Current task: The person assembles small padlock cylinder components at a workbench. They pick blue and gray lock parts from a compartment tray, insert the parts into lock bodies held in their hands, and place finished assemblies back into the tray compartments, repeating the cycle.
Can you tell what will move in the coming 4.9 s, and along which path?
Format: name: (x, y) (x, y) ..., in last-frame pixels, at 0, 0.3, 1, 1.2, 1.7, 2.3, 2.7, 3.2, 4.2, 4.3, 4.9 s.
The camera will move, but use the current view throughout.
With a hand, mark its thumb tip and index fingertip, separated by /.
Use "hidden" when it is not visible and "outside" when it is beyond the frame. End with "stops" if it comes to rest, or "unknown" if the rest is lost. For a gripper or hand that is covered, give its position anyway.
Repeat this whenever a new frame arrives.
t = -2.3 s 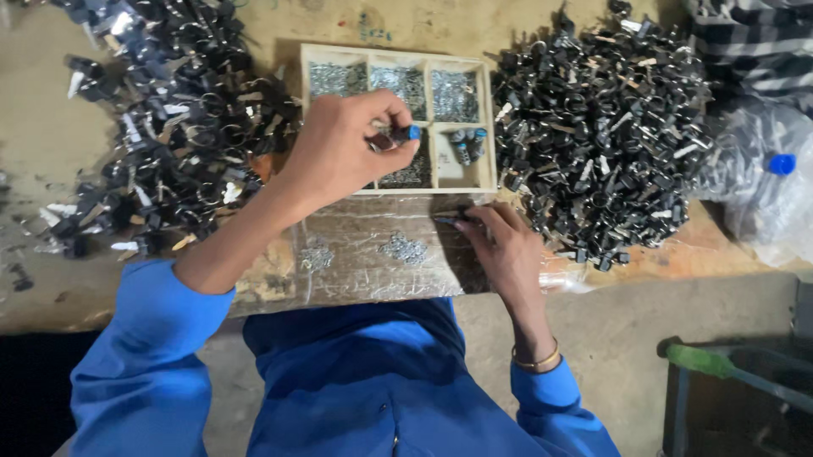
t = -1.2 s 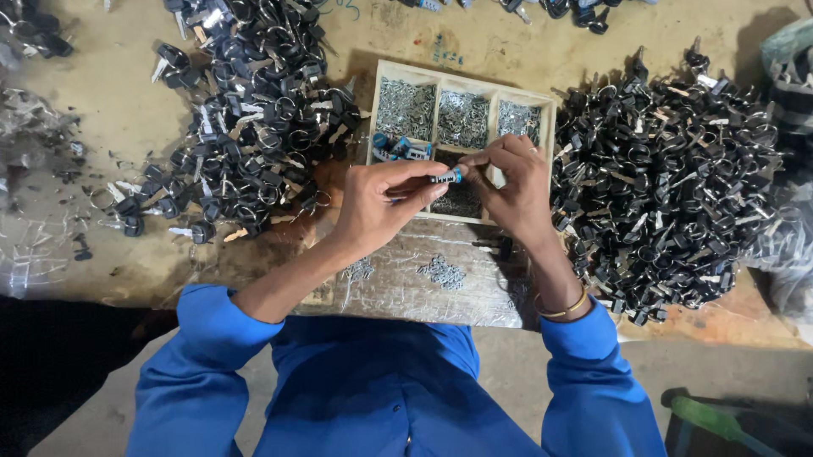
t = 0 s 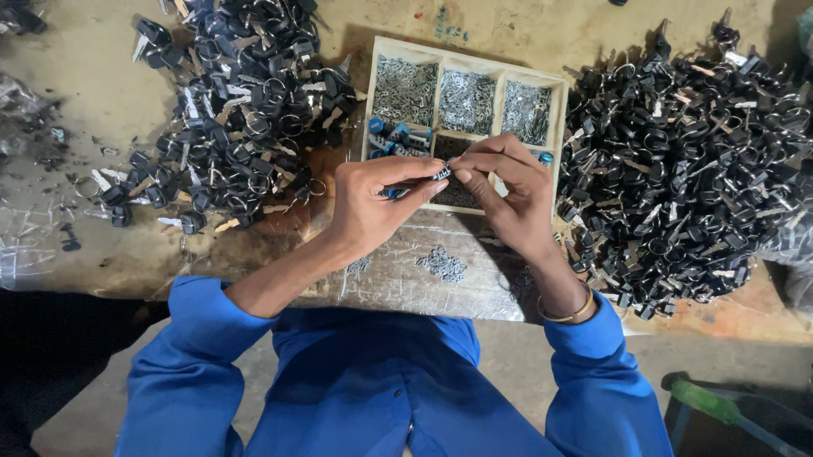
right hand: (458, 174)/(457, 161) (463, 178)/(459, 161) (473, 153)/(476, 145) (467, 159)/(479, 154) (459, 174)/(452, 164) (452, 181)/(446, 171) (453, 182)/(449, 174) (452, 187)/(454, 171) (456, 176)/(455, 167) (452, 177)/(452, 166) (461, 170)/(466, 162)

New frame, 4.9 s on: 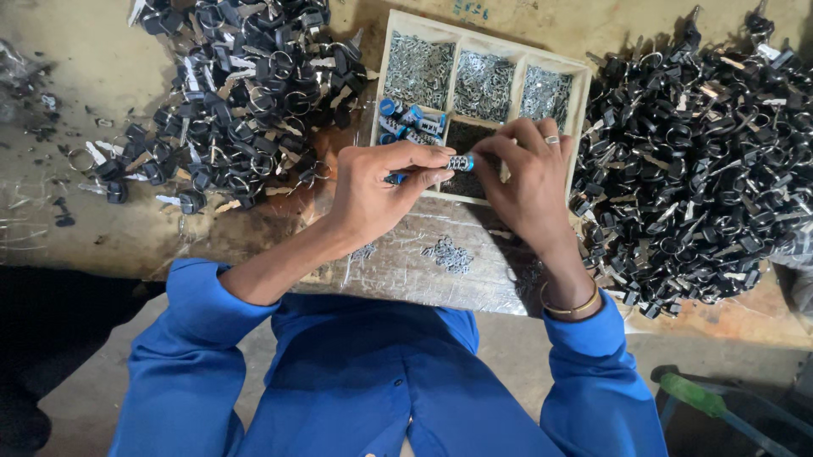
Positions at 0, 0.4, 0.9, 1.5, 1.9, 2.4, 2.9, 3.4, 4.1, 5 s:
gray lock cylinder with blue cap: (460, 163) (461, 164) (459, 167) (454, 174) (459, 174) (463, 173) (461, 165) (459, 172) (436, 211) (400, 324)
left hand: (444, 170)/(444, 159) (444, 173)/(444, 160) (446, 176)/(446, 161) (446, 183)/(446, 168) (447, 183)/(450, 168) (448, 183)/(451, 170) (441, 174)/(446, 162) (443, 181)/(442, 170) (423, 219)/(419, 203) (391, 336)/(390, 319)
right hand: (475, 160)/(481, 153) (480, 146)/(485, 141) (471, 166)/(473, 157) (472, 181)/(468, 165) (473, 177)/(471, 162) (478, 178)/(473, 165) (479, 177)/(467, 149) (485, 159)/(488, 144) (516, 304)/(528, 295) (472, 346)/(467, 333)

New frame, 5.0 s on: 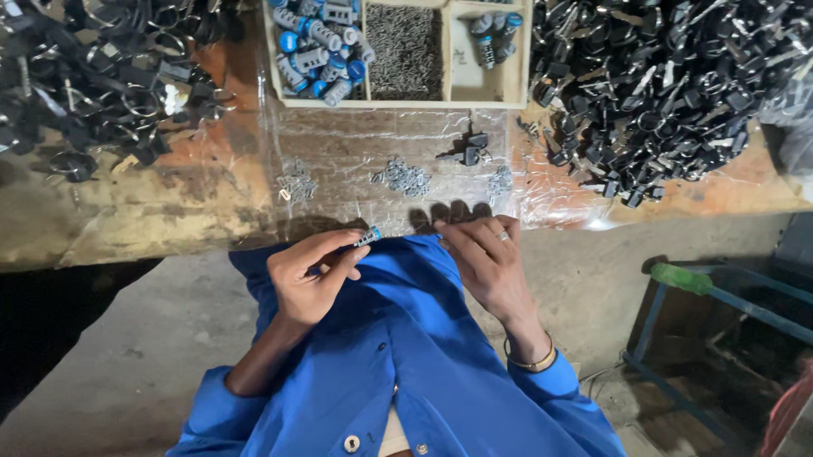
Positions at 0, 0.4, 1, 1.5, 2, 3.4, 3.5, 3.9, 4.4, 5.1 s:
gray lock cylinder with blue cap: (367, 237) (371, 233) (366, 228) (344, 228) (345, 226) (323, 225) (323, 225) (321, 224) (301, 225) (326, 230)
left hand: (360, 252)/(355, 234) (360, 247)/(357, 230) (352, 248)/(352, 234) (332, 245)/(330, 229) (333, 242)/(331, 226) (315, 244)/(308, 227) (317, 244)/(310, 229) (311, 243)/(305, 230) (290, 244)/(285, 229) (311, 248)/(310, 233)
right hand: (450, 248)/(441, 234) (397, 240)/(396, 228) (375, 244)/(371, 228) (385, 241)/(380, 230) (397, 253)/(380, 242) (342, 231)/(339, 220) (338, 232)/(335, 224) (329, 240)/(328, 224) (334, 242)/(342, 195) (414, 183)/(398, 177)

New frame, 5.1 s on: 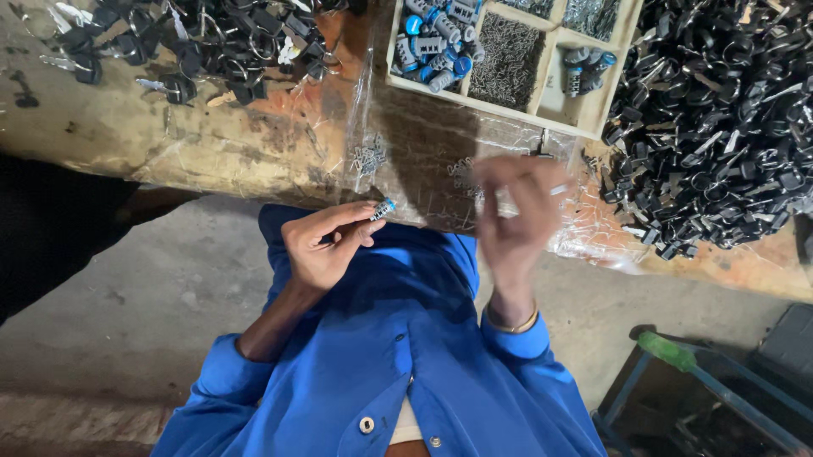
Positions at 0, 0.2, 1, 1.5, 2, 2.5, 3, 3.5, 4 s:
gray lock cylinder with blue cap: (382, 209) (382, 210) (412, 217) (414, 217) (416, 216) (419, 216) (424, 229) stops
left hand: (363, 223)/(368, 208) (364, 223)/(369, 209) (397, 231)/(397, 214) (404, 232)/(402, 215) (405, 232)/(404, 214) (405, 231)/(406, 219) (406, 237)/(410, 225) stops
right hand: (488, 182)/(480, 172) (538, 93)/(545, 82) (457, 218)/(460, 210) (442, 229)/(444, 227) (440, 226)/(440, 220) (422, 229)/(440, 218) (534, 215)/(559, 198) (506, 233)/(543, 204) (496, 247)/(508, 238)

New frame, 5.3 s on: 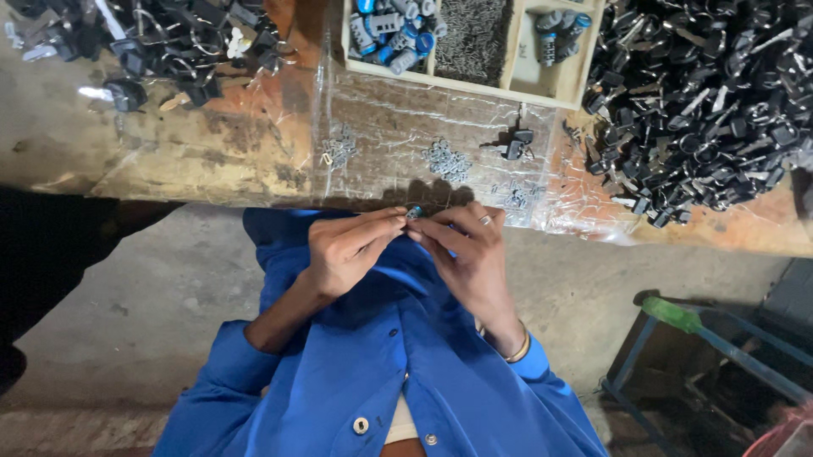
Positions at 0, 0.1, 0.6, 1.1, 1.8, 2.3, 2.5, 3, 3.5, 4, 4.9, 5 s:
black-headed keys on a ring: (517, 143) (517, 143) (517, 143) (517, 143) (520, 166) (446, 203) (429, 211) hidden hidden hidden hidden hidden
black-headed keys on a ring: hidden hidden hidden hidden hidden hidden hidden hidden hidden (528, 126) (512, 123) (511, 122)
gray lock cylinder with blue cap: hidden hidden hidden hidden hidden hidden hidden hidden hidden hidden (537, 36) (509, 30)
left hand: (395, 226)/(398, 216) (397, 228)/(395, 214) (395, 220)/(388, 204) (386, 225)/(395, 210) (400, 223)/(400, 208) (392, 206)/(399, 190) (397, 216)/(397, 203) (410, 236)/(404, 209) (427, 203)/(436, 180) (513, 71)/(525, 61) (526, 49)/(531, 19) (515, 50)/(515, 21)
right hand: (413, 239)/(413, 223) (444, 217)/(450, 198) (441, 237)/(442, 227) (406, 229)/(418, 204) (511, 174)/(533, 161) (436, 214)/(442, 199) (411, 218)/(420, 206) (598, 59)/(613, 28) (632, 115)/(642, 109) (561, 141)/(563, 134) (513, 135)/(519, 113) (509, 130)/(521, 110)

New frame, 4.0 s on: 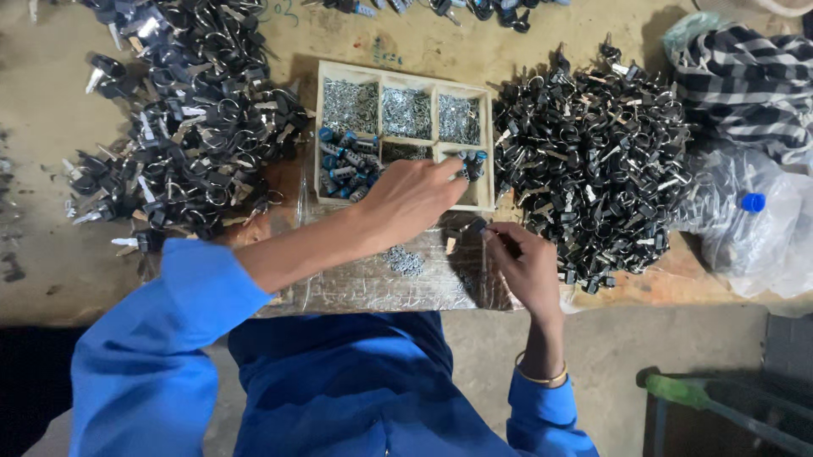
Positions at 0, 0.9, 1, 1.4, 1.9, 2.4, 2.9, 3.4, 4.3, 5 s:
black-headed keys on a ring: (471, 230) (456, 229) stops
gray lock cylinder with blue cap: hidden (451, 171) (429, 171) (392, 166) (384, 147) (392, 142) (392, 152) stops
left hand: (439, 195)/(446, 188) (446, 180)/(444, 162) (436, 182)/(432, 165) (391, 177)/(396, 157) (381, 156)/(382, 136) (385, 152)/(386, 135) (390, 164)/(384, 143) stops
right hand: (490, 238)/(491, 233) (451, 238)/(451, 222) (446, 235)/(452, 220) (424, 187)/(426, 177) (414, 154)/(413, 141) (414, 144)/(417, 133) (406, 156)/(401, 145) (408, 151)/(405, 141) (410, 150)/(401, 136) (411, 147)/(412, 136)

